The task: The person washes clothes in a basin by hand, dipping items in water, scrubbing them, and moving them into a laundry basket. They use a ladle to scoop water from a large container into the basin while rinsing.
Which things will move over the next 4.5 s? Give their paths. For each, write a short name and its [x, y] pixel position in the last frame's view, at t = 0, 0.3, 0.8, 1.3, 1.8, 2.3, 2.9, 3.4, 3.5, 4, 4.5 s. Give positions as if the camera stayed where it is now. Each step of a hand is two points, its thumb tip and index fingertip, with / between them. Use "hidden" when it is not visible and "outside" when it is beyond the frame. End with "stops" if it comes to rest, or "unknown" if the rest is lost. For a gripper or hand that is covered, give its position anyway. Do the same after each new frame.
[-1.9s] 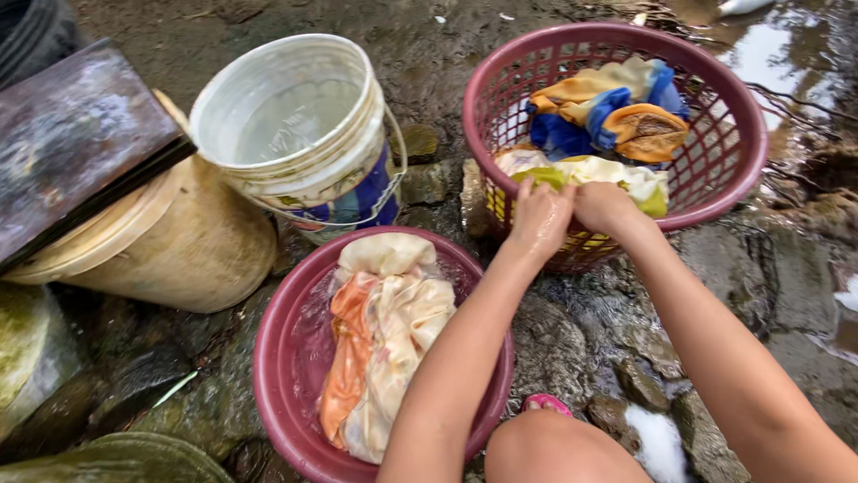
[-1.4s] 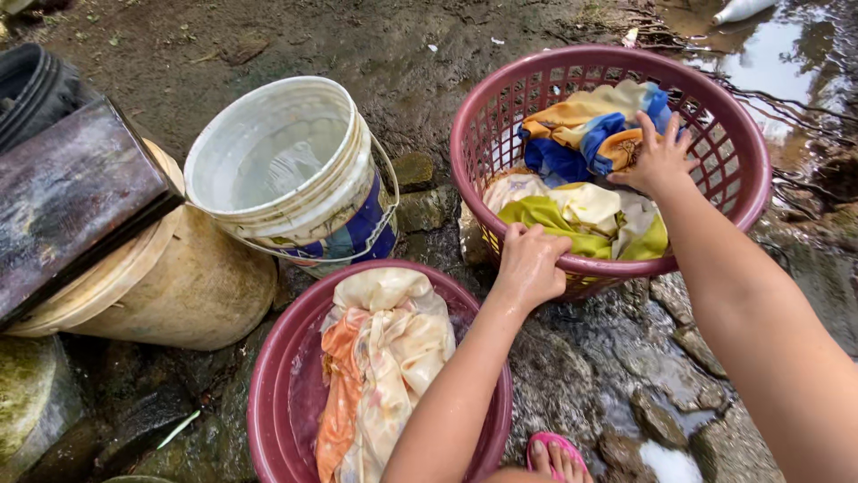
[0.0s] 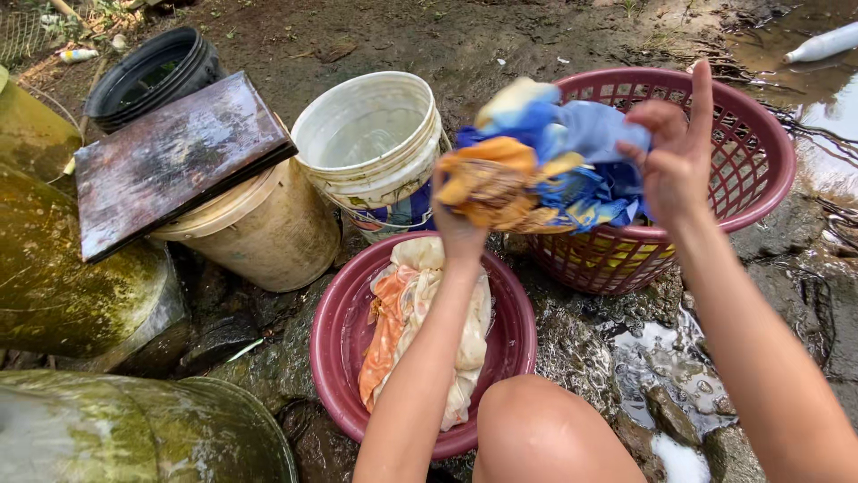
blue and orange cloth: [543, 164] [494, 185] [421, 158] [82, 111] [171, 137] [152, 147] [152, 147] [152, 147] [152, 147] [152, 147] hidden
green and white cloth: [630, 248] [630, 248] [630, 248] [630, 248] [630, 248] [589, 193] [628, 169] [592, 89] [543, 86] [343, 135] [96, 115]
left hand: [497, 189]/[459, 161] [440, 208]/[402, 190] [475, 214]/[436, 188] [179, 148]/[114, 138] [241, 180]/[192, 126] [538, 184]/[568, 146] [622, 228]/[596, 125] [548, 110]/[489, 78] [515, 110]/[449, 83] [362, 138]/[270, 134] [57, 122]/outside
right hand: [625, 174]/[677, 77] [572, 224]/[552, 166] [427, 148]/[430, 104] [222, 158]/[128, 118] [439, 178]/[410, 148] [594, 222]/[600, 161] [662, 155]/[672, 161] [554, 50]/[539, 45] [538, 74]/[512, 22] [503, 109]/[479, 148] [269, 53]/[251, 54]

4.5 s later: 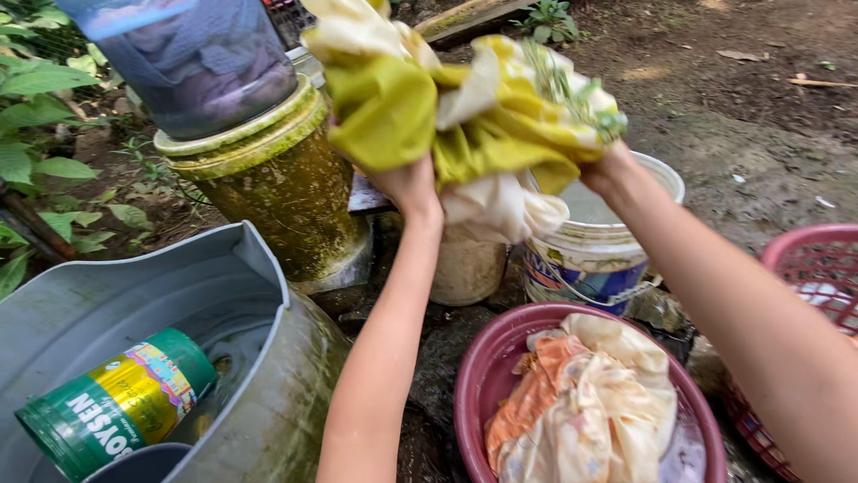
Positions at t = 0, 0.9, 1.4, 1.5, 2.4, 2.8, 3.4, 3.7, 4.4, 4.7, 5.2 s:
green and white cloth: [456, 121] [426, 132] [422, 188] stops
cream and orange patterned cloth: [845, 376] [845, 376] [845, 376] [845, 376] [802, 399] [806, 412] [847, 397] [844, 333] [484, 49] [438, 118] [442, 131]
maroon plastic laundry basket: [811, 329] [811, 329] [811, 329] [811, 329] outside outside outside stops
left hand: [429, 117]/[346, 113] [491, 111]/[491, 101] [806, 294]/[820, 279] [837, 320]/[854, 303] [711, 397]/[744, 430] [724, 435]/[745, 432] [809, 421]/[808, 298] [842, 422]/[827, 274] [449, 69]/outside [435, 149]/[429, 72] [483, 176]/[467, 70]
right hand: [571, 113]/[550, 108] [685, 162]/[685, 159] outside outside outside/[804, 437] [785, 432]/[803, 364] outside outside [554, 44]/outside [483, 152]/[506, 85] [594, 183]/[622, 124]

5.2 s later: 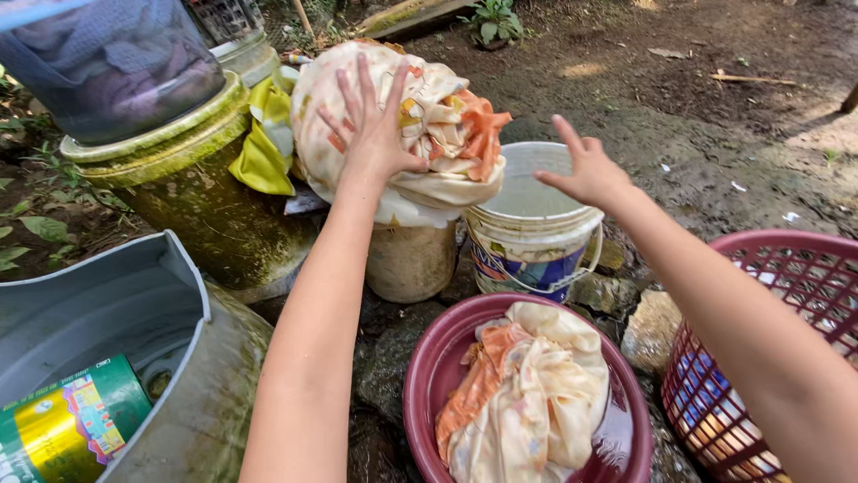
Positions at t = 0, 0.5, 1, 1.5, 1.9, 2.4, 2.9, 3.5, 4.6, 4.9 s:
cream and orange patterned cloth: [395, 127] [374, 118] stops
blue, orange and peach floral cloth: [711, 402] [711, 402] [747, 399] [734, 395] [730, 403] [736, 422] [827, 360] [559, 130] [367, 63] [367, 63]
maroon plastic laundry basket: [771, 356] [771, 356] [771, 356] [771, 356] [771, 356] [771, 356] [771, 356] [771, 356] [771, 356] outside
left hand: [430, 175]/[406, 68] [692, 280]/[728, 240] [684, 390]/[725, 366] [691, 424]/[763, 436] [717, 410]/[757, 386] [718, 364]/[732, 329] [727, 297]/[711, 297] [484, 105]/[512, 100] [514, 132]/[521, 85] [699, 303]/[734, 270]
right hand: [538, 178]/[561, 119] [758, 306]/[760, 298] [732, 406]/[744, 348] [714, 417]/[771, 372] [711, 429]/[742, 393] [725, 405]/[750, 409] outside/[856, 328] [596, 62]/[587, 65] [637, 245]/[681, 193] [693, 371]/[729, 353]

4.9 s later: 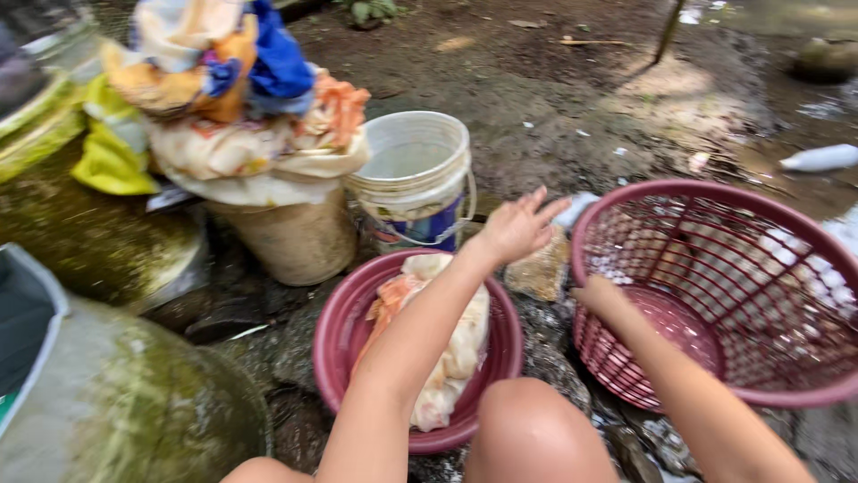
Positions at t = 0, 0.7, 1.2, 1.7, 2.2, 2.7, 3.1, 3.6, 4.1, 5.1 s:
cream and orange patterned cloth: [449, 349] [449, 349] [449, 349] [449, 349] [426, 327] [422, 329] [431, 334] [391, 301] [418, 333] [433, 343]
maroon plastic laundry basket: [711, 295] [734, 327] [673, 285] [676, 264] [591, 269] stops
left hand: [548, 230]/[565, 198] [677, 258]/[699, 224] [658, 244]/[654, 216] [561, 267]/[558, 243] [442, 299]/[428, 277] [443, 349]/[429, 321] [445, 361]/[429, 335] [352, 252]/[341, 234] [427, 359]/[414, 315] [415, 322]/[399, 302]
right hand: [569, 295]/[593, 275] [751, 274]/[749, 266] [745, 259]/[742, 240] [595, 293]/[588, 282] [540, 294]/[552, 244] [446, 368]/[443, 322] [464, 363]/[466, 351] [467, 272]/[453, 263] [459, 360]/[427, 303] [445, 349]/[456, 322]

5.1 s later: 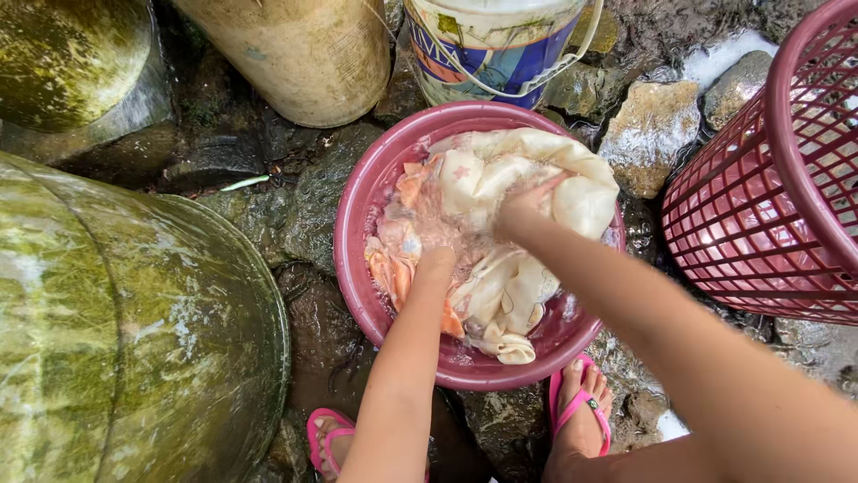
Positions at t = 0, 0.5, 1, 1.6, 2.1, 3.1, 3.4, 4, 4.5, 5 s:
cream and orange patterned cloth: [489, 235] [469, 244] [487, 258] [493, 254] [489, 245] [499, 299] [539, 238] [402, 316] [464, 259] [503, 260]
left hand: [464, 201]/[446, 171] [456, 207]/[435, 197] unknown
right hand: [499, 240]/[516, 206] [498, 198]/[509, 179] [563, 45]/outside [492, 288]/[515, 223] [496, 264]/[522, 233] [595, 103]/[606, 95] [624, 46]/[599, 47] [456, 183]/[419, 206] [562, 119]/[525, 131] [557, 170]/[530, 180]

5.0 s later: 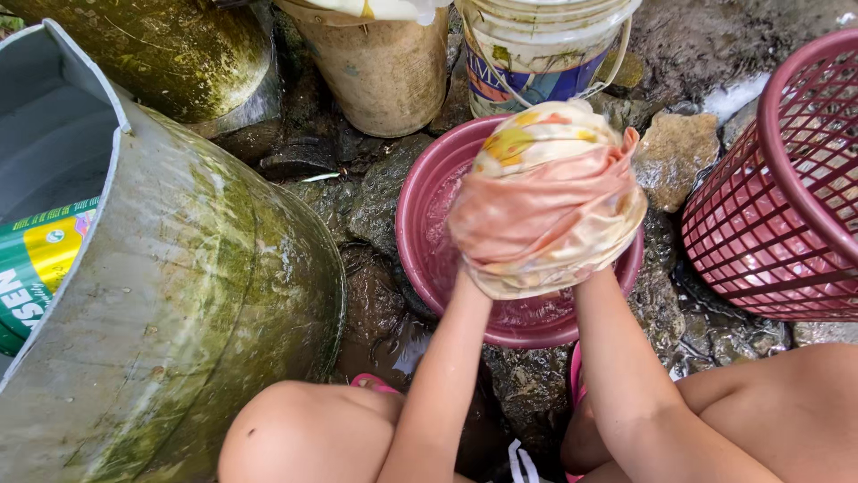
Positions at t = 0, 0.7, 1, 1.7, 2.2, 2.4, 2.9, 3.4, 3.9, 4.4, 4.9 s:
cream and orange patterned cloth: [547, 201] [533, 200] [517, 203] [558, 199] [529, 191] [503, 168] [549, 148] [567, 206] [565, 198] [562, 201] [556, 197]
left hand: [557, 252]/[490, 177] [488, 219]/[509, 211] [457, 214]/[483, 202] [465, 227]/[494, 211] [486, 211]/[505, 198] [422, 177]/[432, 152] [520, 139]/[510, 123] [553, 222]/[550, 199] [555, 219]/[551, 196] [554, 223]/[548, 199] [547, 221]/[543, 195]
right hand: [588, 169]/[565, 177] [549, 176]/[537, 190] [526, 201]/[519, 214] [562, 192]/[554, 204] [540, 197]/[536, 208] [545, 192]/[541, 203] [557, 178]/[555, 189] [561, 186]/[563, 195] [558, 189]/[561, 197] [555, 196]/[560, 202] [554, 199]/[560, 205]

